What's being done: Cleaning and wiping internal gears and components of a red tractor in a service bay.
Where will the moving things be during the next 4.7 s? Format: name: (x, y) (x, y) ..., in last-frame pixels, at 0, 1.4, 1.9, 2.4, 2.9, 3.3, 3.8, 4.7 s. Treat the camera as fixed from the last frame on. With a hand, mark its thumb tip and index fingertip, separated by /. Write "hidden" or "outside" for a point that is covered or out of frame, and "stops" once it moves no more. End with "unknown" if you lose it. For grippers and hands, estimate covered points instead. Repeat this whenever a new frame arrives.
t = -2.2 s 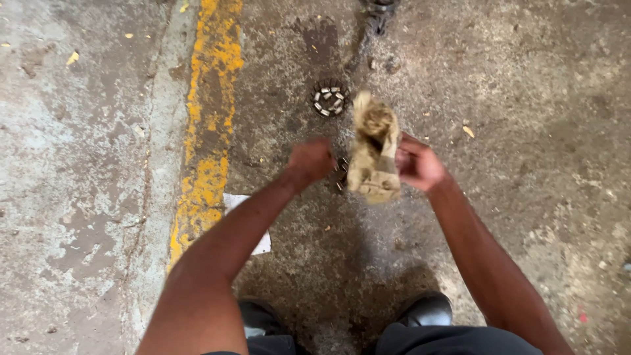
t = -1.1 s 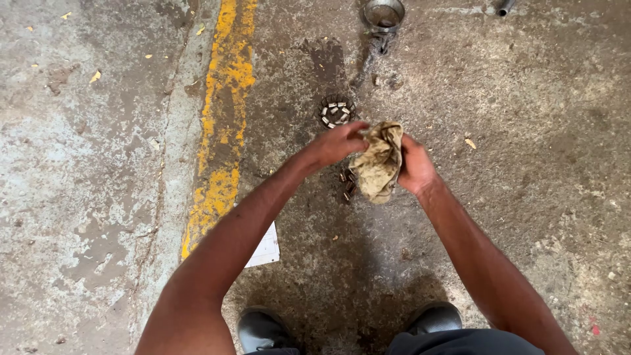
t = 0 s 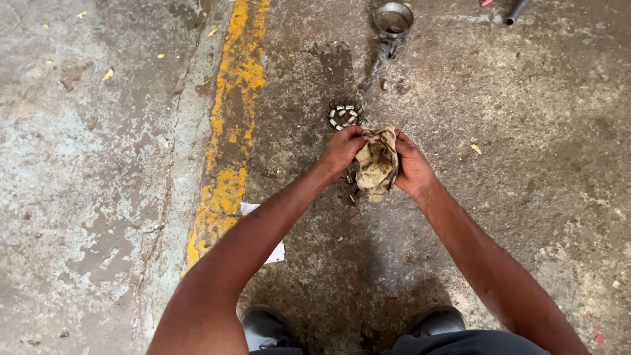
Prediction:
greasy beige rag: (377, 162) (390, 161) (387, 167) (383, 168) (375, 163) (380, 164) (381, 164) (382, 157)
left hand: (366, 138)/(370, 138) (334, 175)/(339, 164) (341, 190)/(339, 185) (375, 151)/(375, 151) (364, 140)/(367, 141) (380, 146)/(377, 142) (377, 139)/(378, 137) (374, 136)/(375, 130)
right hand: (388, 137)/(381, 130) (402, 142)/(386, 132) (393, 160)/(381, 144) (384, 156)/(374, 147) (391, 146)/(379, 144) (392, 147)/(382, 137) (398, 142)/(389, 134) (392, 138)/(381, 134)

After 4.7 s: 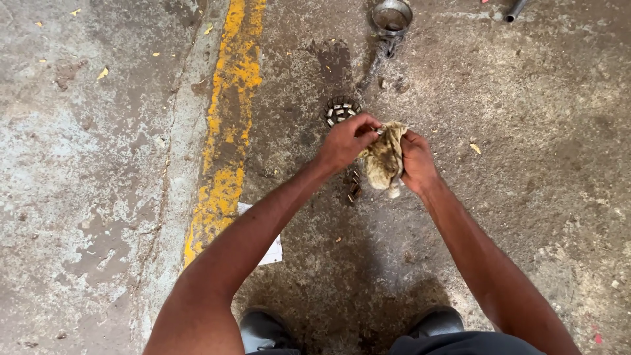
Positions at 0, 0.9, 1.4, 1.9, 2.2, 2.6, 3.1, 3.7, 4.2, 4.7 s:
left hand: (377, 137)/(378, 131) (329, 117)/(335, 114) (344, 182)/(356, 173) (341, 180)/(342, 174) (360, 153)/(354, 152) (368, 135)/(370, 128) (371, 138)/(373, 135) (378, 139)/(377, 135) (376, 136)/(378, 134) (378, 129)/(374, 132)
right hand: (395, 139)/(384, 135) (404, 136)/(388, 135) (407, 137)/(391, 135) (400, 141)/(384, 140) (390, 154)/(379, 150) (388, 151)/(377, 145) (394, 148)/(384, 145) (389, 143)/(379, 135) (397, 139)/(387, 133) (396, 138)/(393, 131)

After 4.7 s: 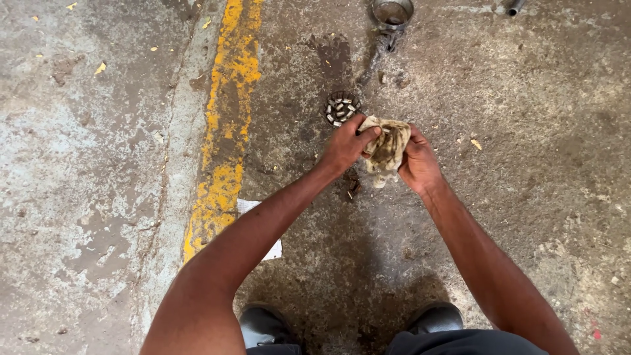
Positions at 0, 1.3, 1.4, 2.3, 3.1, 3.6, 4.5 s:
greasy beige rag: (385, 147) (380, 95) (372, 99) (384, 124) (390, 156) (386, 151) (379, 153)
left hand: (379, 127)/(374, 130) (362, 81)/(370, 79) (355, 81)/(363, 82) (334, 147)/(336, 144) (345, 180)/(348, 171) (373, 127)/(370, 126) (374, 132)/(377, 124)
right hand: (396, 136)/(394, 130) (388, 83)/(377, 71) (378, 83)/(368, 76) (400, 105)/(389, 100) (397, 136)/(379, 135) (391, 145)/(376, 129) (391, 129)/(389, 127)

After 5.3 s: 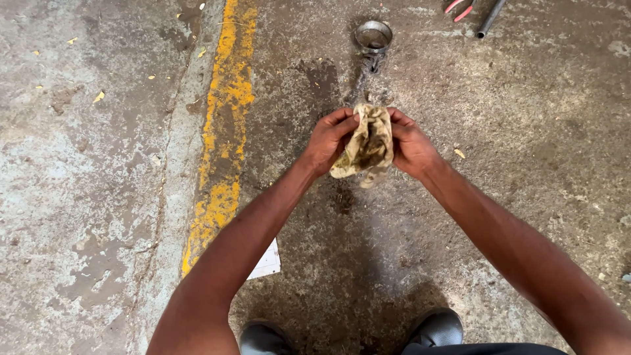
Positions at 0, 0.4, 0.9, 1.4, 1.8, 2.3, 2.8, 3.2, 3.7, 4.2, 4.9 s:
greasy beige rag: (367, 144) (371, 139) (377, 135) (370, 147) (382, 149) (376, 160) (370, 154) (371, 158) (367, 163) (377, 159) (375, 153)
left hand: (357, 119)/(362, 119) (359, 119)/(366, 115) (362, 122)/(367, 115) (332, 121)/(335, 120) (324, 142)/(325, 143) (335, 197)/(339, 190) (338, 184)/(336, 176) (368, 148)/(364, 139) (355, 142)/(358, 146) (364, 141)/(362, 142) (364, 134)/(364, 129)
right hand: (381, 125)/(377, 118) (383, 121)/(379, 111) (382, 117)/(371, 114) (379, 129)/(369, 131) (392, 127)/(383, 130) (385, 140)/(373, 143) (382, 145)/(366, 136) (375, 137)/(362, 133) (378, 134)/(373, 137) (372, 139)/(366, 141) (385, 124)/(378, 127)

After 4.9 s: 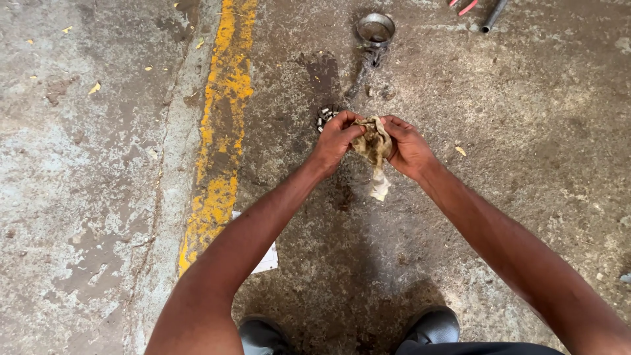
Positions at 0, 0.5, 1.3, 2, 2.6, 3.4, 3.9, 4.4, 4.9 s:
greasy beige rag: (374, 148) (366, 146) (366, 152) (376, 146) (370, 152) (369, 157) (366, 158) (359, 158) (359, 147)
left hand: (363, 128)/(364, 123) (364, 124)/(365, 123) (328, 123)/(334, 122) (337, 192)/(336, 189) (350, 202)/(342, 191) (361, 142)/(351, 144) (354, 145)/(352, 148) (361, 142)/(359, 134) (353, 128)/(353, 124)
right hand: (385, 119)/(378, 121) (381, 122)/(375, 124) (383, 129)/(372, 130) (396, 121)/(384, 121) (386, 120)/(371, 121) (371, 132)/(359, 131) (378, 129)/(369, 130) (373, 137)/(366, 133) (377, 123)/(371, 121)

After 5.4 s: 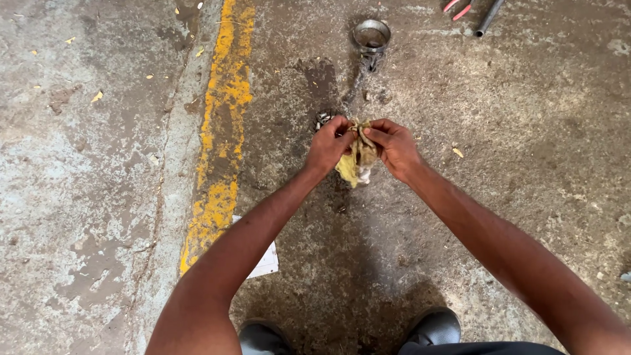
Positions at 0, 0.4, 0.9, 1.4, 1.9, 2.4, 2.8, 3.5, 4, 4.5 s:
greasy beige rag: (356, 153) (359, 153) (357, 152) (363, 149) (378, 154) (390, 150) (396, 141) (382, 144) (366, 158) (365, 155)
small steel bearing roller: (342, 209) (342, 209) (342, 209) (342, 209) (342, 209) (342, 209) (347, 185) (359, 128) (370, 133) hidden
left hand: (355, 133)/(353, 133) (362, 136)/(359, 136) (355, 128)/(356, 128) (362, 127)/(356, 127) (338, 120)/(335, 115) (336, 188)/(334, 185) (339, 216)/(337, 214) (359, 132)/(352, 134) (356, 129)/(356, 112) (354, 139)/(365, 128)
right hand: (368, 130)/(364, 129) (375, 126)/(367, 124) (373, 126)/(372, 120) (380, 119)/(378, 115) (404, 118)/(397, 118) (416, 112)/(413, 112) (414, 115)/(412, 113) (390, 122)/(378, 118) (377, 133)/(368, 126) (377, 132)/(373, 123)

